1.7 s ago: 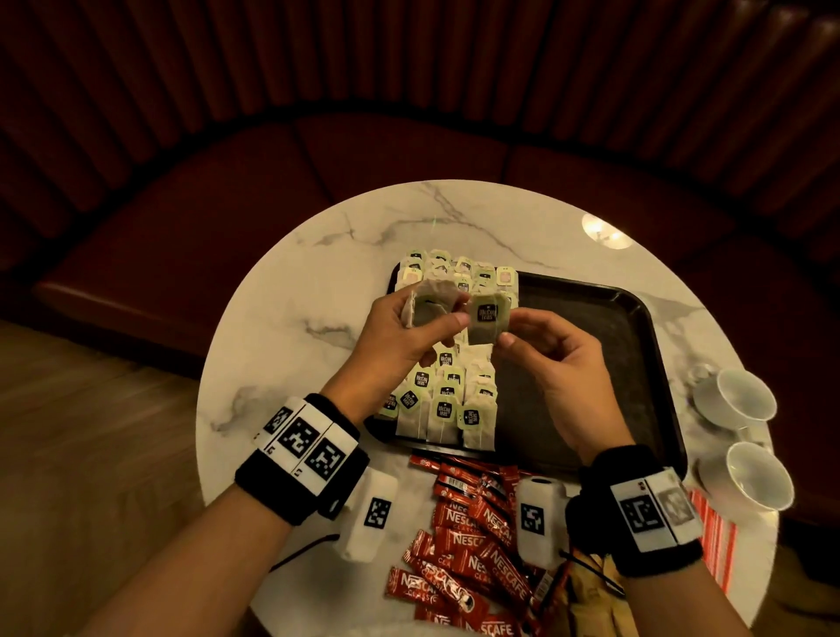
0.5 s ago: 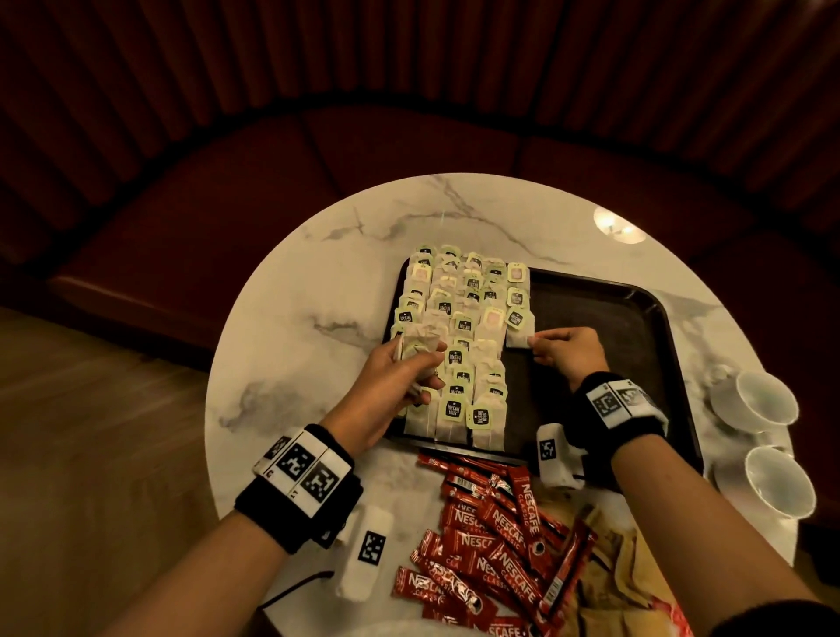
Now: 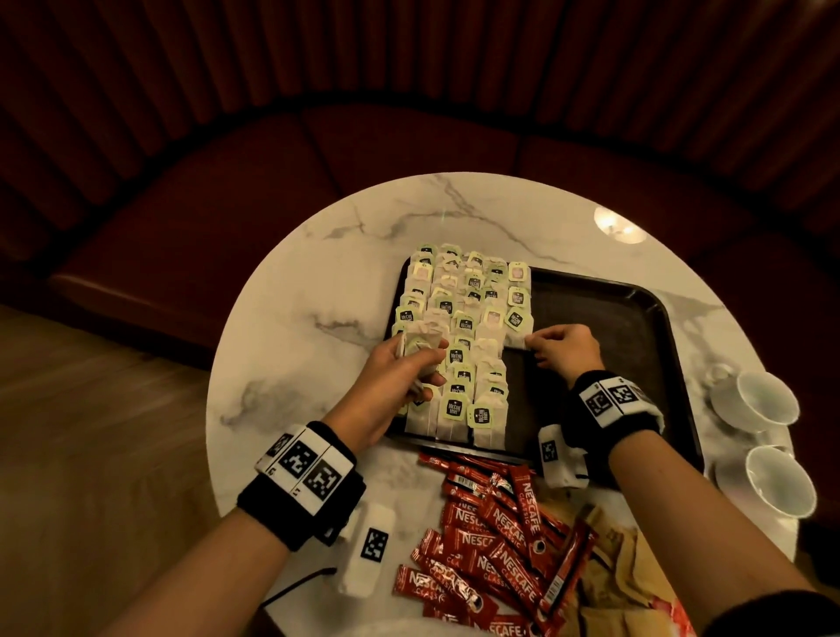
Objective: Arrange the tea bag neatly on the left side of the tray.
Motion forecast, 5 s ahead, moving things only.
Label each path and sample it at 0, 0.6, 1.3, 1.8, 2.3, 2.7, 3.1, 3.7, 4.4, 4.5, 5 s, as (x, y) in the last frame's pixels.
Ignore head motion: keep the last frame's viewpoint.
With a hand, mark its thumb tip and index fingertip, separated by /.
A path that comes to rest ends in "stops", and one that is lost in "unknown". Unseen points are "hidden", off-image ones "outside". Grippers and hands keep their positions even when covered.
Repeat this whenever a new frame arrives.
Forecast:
tea bag with green tag: hidden hidden (451, 354) (454, 354) (478, 346) (475, 344) (480, 350) (475, 359) (488, 338) stops
bunch of tea bags: (421, 347) (430, 370) (431, 325) (432, 320) (428, 325) (438, 332) (445, 334) (439, 341) (440, 320) stops
left hand: (441, 351)/(446, 344) (443, 343)/(448, 342) (446, 321)/(451, 310) (449, 319)/(453, 304) (431, 325)/(438, 309) (472, 331)/(471, 323) (480, 340)/(479, 331) (474, 353)/(471, 345) (474, 320)/(484, 310) (479, 322)/(487, 312) (485, 321)/(492, 314)
right hand: (526, 336)/(530, 339) (530, 338)/(530, 338) (476, 344)/(462, 337) (463, 360)/(476, 328) (486, 359)/(494, 310) (485, 354)/(503, 298) (523, 326)/(492, 320) (525, 329)/(516, 309) (523, 341)/(517, 323) (518, 328)/(516, 309) (511, 321)/(508, 309)

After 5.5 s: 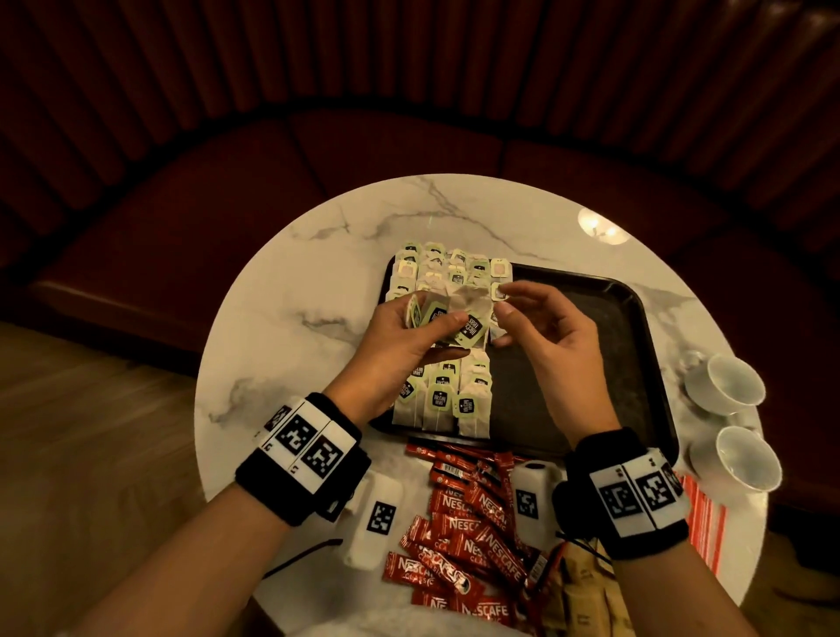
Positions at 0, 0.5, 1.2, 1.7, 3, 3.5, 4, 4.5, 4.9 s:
tea bag with green tag: (471, 319) (471, 321) (459, 323) (458, 321) (475, 327) (478, 330) (491, 329) (495, 331) (494, 335)
bunch of tea bags: (427, 311) (416, 309) (418, 306) (421, 310) (429, 314) (434, 313) (433, 304) (444, 307) (444, 300)
left hand: (461, 315)/(464, 304) (452, 303)/(462, 302) (457, 295)/(470, 301) (464, 311)/(467, 299) (474, 318)/(475, 300) (478, 318)/(464, 299) (468, 309)/(455, 293) (479, 318)/(461, 302) (478, 309)/(464, 296)
right hand: (501, 305)/(502, 289) (502, 314)/(497, 306) (486, 338)/(478, 332) (481, 340)/(483, 361) (509, 320)/(495, 305) (504, 322)/(498, 300) (522, 315)/(507, 297) (518, 314)/(511, 297) (505, 326)/(504, 306)

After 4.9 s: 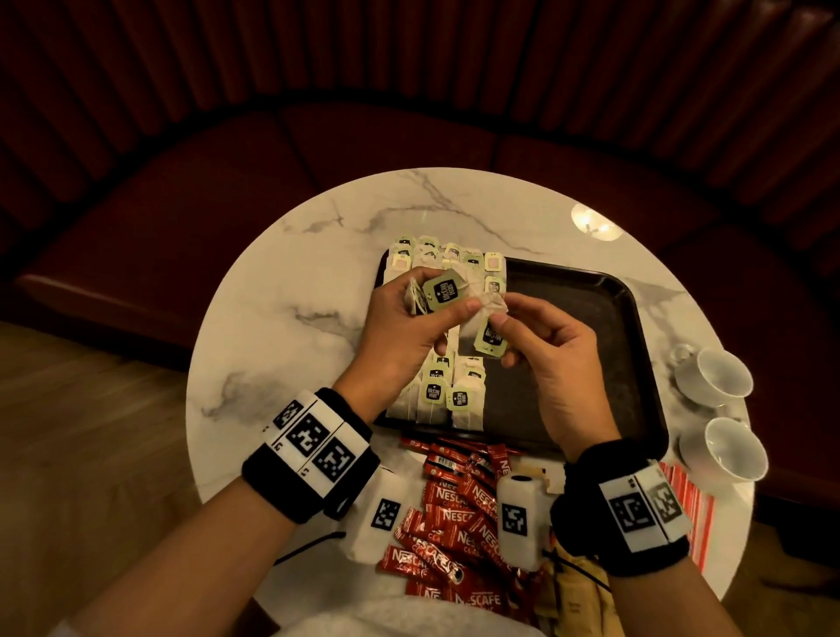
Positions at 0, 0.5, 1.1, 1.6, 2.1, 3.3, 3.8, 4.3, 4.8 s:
tea bag with green tag: (488, 327) (492, 330) (480, 319) (521, 323) (493, 344) hidden hidden (492, 341) (492, 341)
tea bag with green tag: hidden hidden hidden hidden hidden (458, 317) (483, 317) (500, 371) (493, 376)
bunch of tea bags: (438, 292) (453, 296) (434, 287) (408, 304) (406, 313) (411, 323) (416, 320) hidden hidden
left hand: (472, 300)/(458, 288) (490, 306)/(475, 292) (469, 289)/(453, 283) (435, 301)/(425, 293) (435, 306)/(424, 300) (452, 319)/(455, 303) (460, 319)/(458, 311) (436, 339)/(435, 344) (420, 338)/(426, 337)
right hand: (499, 317)/(498, 298) (507, 307)/(492, 303) (503, 329)/(489, 315) (530, 340)/(530, 333) (504, 348)/(507, 348) (469, 336)/(466, 323) (498, 341)/(496, 324) (511, 382)/(511, 377) (506, 379)/(507, 378)

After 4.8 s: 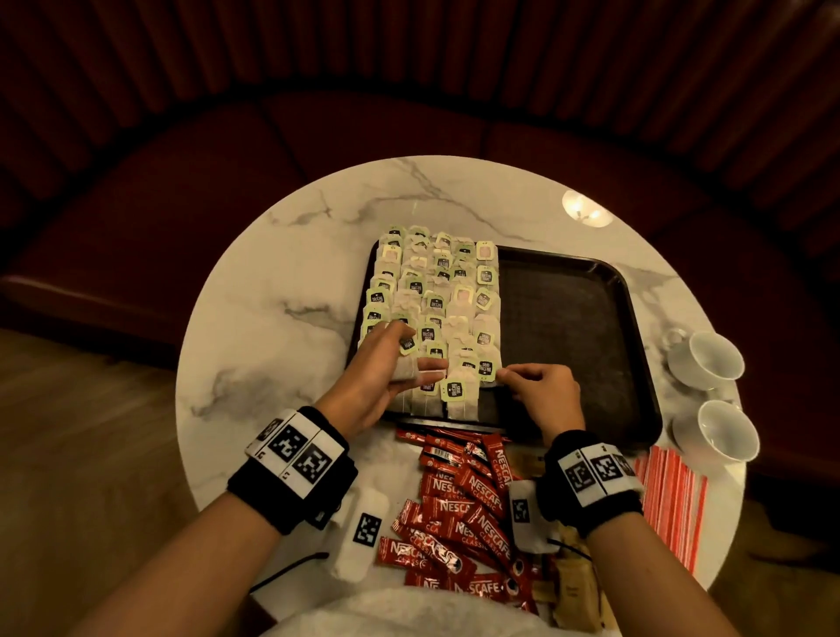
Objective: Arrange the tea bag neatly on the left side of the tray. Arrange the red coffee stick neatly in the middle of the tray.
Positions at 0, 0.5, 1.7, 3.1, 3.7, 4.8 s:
tea bag with green tag: (407, 356) (455, 342) (507, 378) (491, 398) stops
pile of red coffee sticks: (459, 517) (459, 517) (459, 517) (468, 547) (465, 525) (462, 498)
left hand: (413, 330)/(418, 329) (460, 329)/(463, 323) (355, 370)/(362, 337) outside/(462, 535) (445, 612)/(451, 512) (407, 529)/(435, 513)
right hand: (500, 368)/(501, 368) (471, 361)/(464, 347) (517, 387)/(515, 387) outside/(487, 535) (482, 625)/(476, 539) (468, 541)/(462, 499)

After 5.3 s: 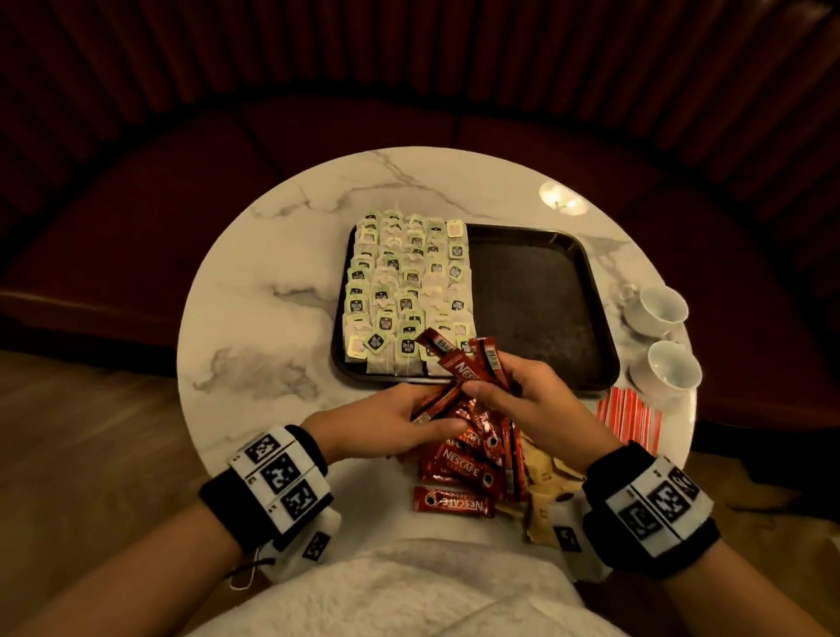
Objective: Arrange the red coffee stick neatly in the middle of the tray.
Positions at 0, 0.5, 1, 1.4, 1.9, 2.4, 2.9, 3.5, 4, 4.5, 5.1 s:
bunch of red coffee sticks: (459, 374) (454, 291) (439, 287) (436, 271) (464, 273) (435, 287) (406, 285) (417, 283) (446, 265) (446, 260) (441, 276)
red Nescafe coffee stick: hidden (498, 299) (494, 299) (501, 289) (518, 256) (515, 248) (487, 243) (489, 239) (498, 224) stops
red Nescafe coffee stick: hidden hidden hidden hidden hidden hidden hidden hidden (463, 280) (476, 241) (507, 243)
left hand: (469, 419)/(479, 411) (459, 281)/(455, 303) (448, 264)/(469, 280) (463, 251)/(465, 264) (500, 276)/(491, 275) (460, 268)/(460, 285) (428, 270)/(429, 283) (441, 267)/(441, 283) (470, 237)/(465, 259) (473, 245)/(472, 246) (460, 254)/(463, 270)
right hand: (467, 382)/(456, 375) (475, 301)/(461, 312) (492, 282)/(458, 305) (507, 278)/(485, 277) (527, 263)/(514, 258) (528, 251)/(523, 243) (495, 237)/(494, 235) (497, 236)/(496, 234) (466, 245)/(457, 253) (485, 252)/(472, 249) (524, 250)/(511, 240)

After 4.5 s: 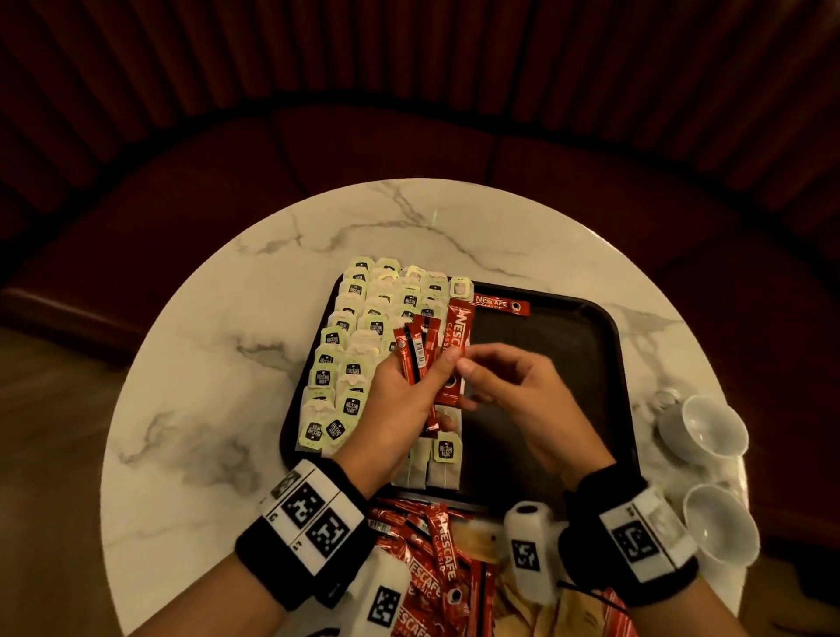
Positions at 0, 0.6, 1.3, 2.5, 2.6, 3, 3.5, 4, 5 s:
bunch of red coffee sticks: (419, 360) (414, 375) (393, 369) (437, 376) (434, 371) (427, 369) (418, 347) (459, 361) (428, 373)
red Nescafe coffee stick: (455, 348) (512, 327) (499, 319) stops
red Nescafe coffee stick: hidden hidden hidden (456, 387) (466, 370) (485, 363) (498, 362) (496, 401) (506, 333)
left hand: (454, 347)/(457, 341) (440, 351)/(445, 367) (418, 349)/(421, 361) (455, 348)/(466, 362) (457, 354)/(460, 365) (458, 351)/(460, 347) (449, 350)/(435, 326) (503, 377)/(482, 349) (459, 368)/(449, 363)
right hand: (467, 361)/(455, 347) (534, 337)/(519, 320) (513, 320)/(515, 312) (468, 347)/(456, 333) (484, 337)/(472, 321) (527, 345)/(516, 340) (541, 361)/(541, 332) (514, 358)/(518, 311) (526, 335)/(528, 325)

